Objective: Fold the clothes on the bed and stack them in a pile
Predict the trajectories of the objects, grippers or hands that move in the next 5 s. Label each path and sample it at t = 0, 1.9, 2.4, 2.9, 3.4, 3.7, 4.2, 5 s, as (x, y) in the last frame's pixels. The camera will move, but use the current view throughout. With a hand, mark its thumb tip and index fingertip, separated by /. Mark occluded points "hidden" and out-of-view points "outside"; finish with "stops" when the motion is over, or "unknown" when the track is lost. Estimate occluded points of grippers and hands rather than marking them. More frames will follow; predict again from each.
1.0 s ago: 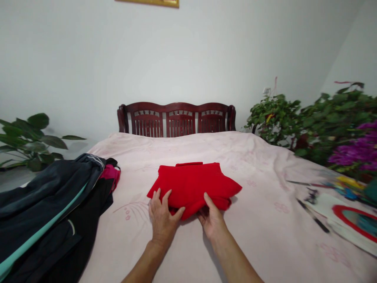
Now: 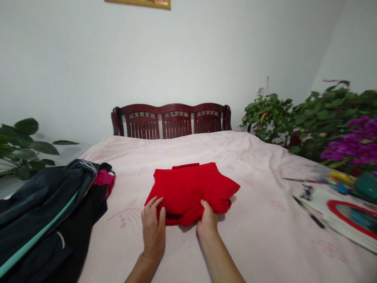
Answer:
red folded sweater: (191, 191) (256, 170) stops
navy jacket with teal panels: (41, 206) (41, 206) (41, 206) (41, 206) (41, 206) (41, 206) (41, 206) outside
left hand: (162, 208)/(162, 198) (172, 215)/(170, 203) (161, 231)/(158, 215) (157, 232)/(154, 216) (156, 232)/(154, 216) (156, 232)/(155, 216) (153, 232)/(154, 217) (45, 199)/(49, 200)

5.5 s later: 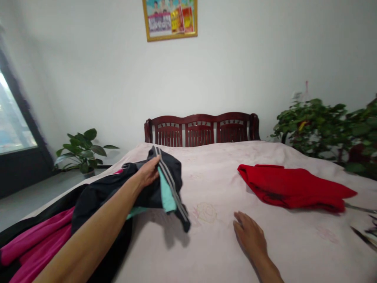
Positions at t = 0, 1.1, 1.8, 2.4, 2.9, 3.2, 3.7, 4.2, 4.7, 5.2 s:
navy jacket with teal panels: (134, 187) (187, 214) (187, 214) (187, 214) (187, 214) (187, 214) (182, 214) (183, 216) (191, 188) (199, 193)
left hand: (161, 155)/(166, 157) (180, 221)/(182, 213) unknown
right hand: (238, 220)/(236, 213) (243, 214)/(238, 211) (241, 216)/(236, 212) (243, 215)/(238, 212) (244, 214)/(239, 210) (253, 212)/(246, 207) (219, 180)/(223, 173) unknown

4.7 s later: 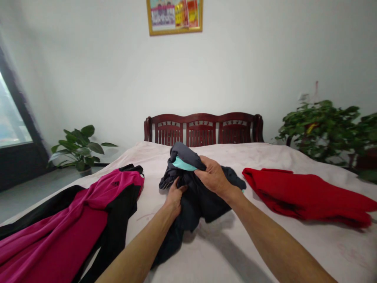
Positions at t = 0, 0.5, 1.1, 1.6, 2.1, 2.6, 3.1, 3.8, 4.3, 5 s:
navy jacket with teal panels: (193, 195) (201, 199) (202, 205) (202, 206) (202, 206) (202, 210) (202, 209) (202, 212) (197, 215) (199, 222)
magenta and black jacket: (77, 223) (77, 223) (68, 232) (56, 224) (70, 215) stops
right hand: (195, 170)/(188, 163) (235, 220)/(222, 218) (227, 229)/(220, 213) (232, 231)/(223, 216) (234, 229)/(225, 217) (243, 235)/(231, 225) (240, 235)/(230, 226) (237, 230)/(240, 240) (242, 188)/(248, 189) (251, 213)/(255, 209)

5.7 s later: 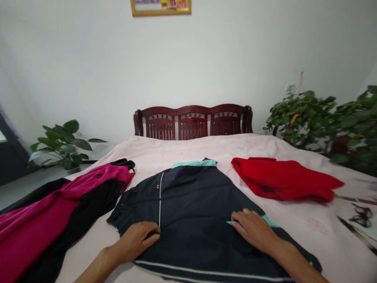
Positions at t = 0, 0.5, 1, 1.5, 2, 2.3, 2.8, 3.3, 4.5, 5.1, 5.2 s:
navy jacket with teal panels: (193, 214) (192, 214) (189, 201) (186, 200) (183, 200) (183, 200) (185, 199) (185, 201) (184, 196) (185, 200) (184, 201)
left hand: (160, 233)/(162, 235) (128, 258)/(149, 239) (157, 235)/(165, 226) (151, 211)/(153, 218) (142, 224)/(144, 220) (143, 234)/(140, 215) (140, 238)/(137, 227) (136, 239)/(140, 236) (128, 232)/(133, 231) (127, 234)/(133, 234) (133, 229)/(139, 224)
right hand: (233, 220)/(234, 225) (291, 282)/(252, 251) (230, 173)/(223, 165) (266, 239)/(251, 227) (241, 198)/(234, 197) (224, 204)/(218, 195) (205, 184)/(199, 179) (191, 185)/(187, 186) (239, 191)/(233, 192) (254, 214)/(242, 206) (249, 206)/(241, 199)

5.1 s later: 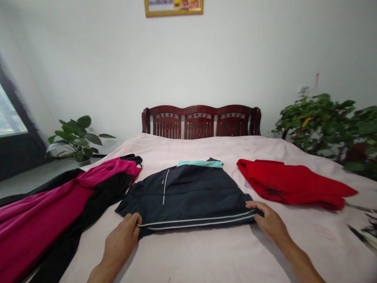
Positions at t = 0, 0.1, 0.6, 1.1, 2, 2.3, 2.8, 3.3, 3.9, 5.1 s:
navy jacket with teal panels: (190, 197) (189, 197) (191, 198) (191, 198) (191, 198) (191, 198) (189, 197) (191, 200) (193, 203) (193, 204)
left hand: (135, 224)/(140, 225) (141, 219)/(146, 215) (172, 225)/(175, 208) (161, 223)/(163, 211) (157, 229)/(167, 214) (152, 232)/(167, 214) (149, 229)/(166, 213) (149, 229)/(166, 215) (194, 219)/(196, 206) (171, 213)/(173, 208)
right hand: (258, 215)/(246, 207) (254, 207)/(245, 200) (225, 210)/(223, 200) (233, 208)/(232, 198) (235, 207)/(233, 199) (234, 207)/(232, 199) (253, 226)/(233, 210) (260, 227)/(240, 217) (211, 218)/(208, 205) (244, 215)/(243, 207)

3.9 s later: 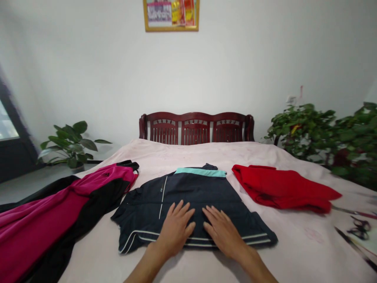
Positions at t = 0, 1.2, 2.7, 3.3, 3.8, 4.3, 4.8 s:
navy jacket with teal panels: (190, 208) (190, 209) (186, 208) (185, 212) (183, 212) (186, 215) (188, 216)
left hand: (191, 225)/(192, 211) (168, 219)/(170, 214) (162, 192)/(160, 188) (166, 194)/(160, 197) (164, 192)/(158, 198) (163, 194)/(161, 201) (159, 193)/(159, 198)
right hand: (207, 224)/(204, 210) (240, 220)/(238, 212) (224, 194)/(215, 190) (211, 185)/(208, 185) (193, 173)/(196, 171) (221, 177)/(220, 182) (226, 182)/(227, 177)

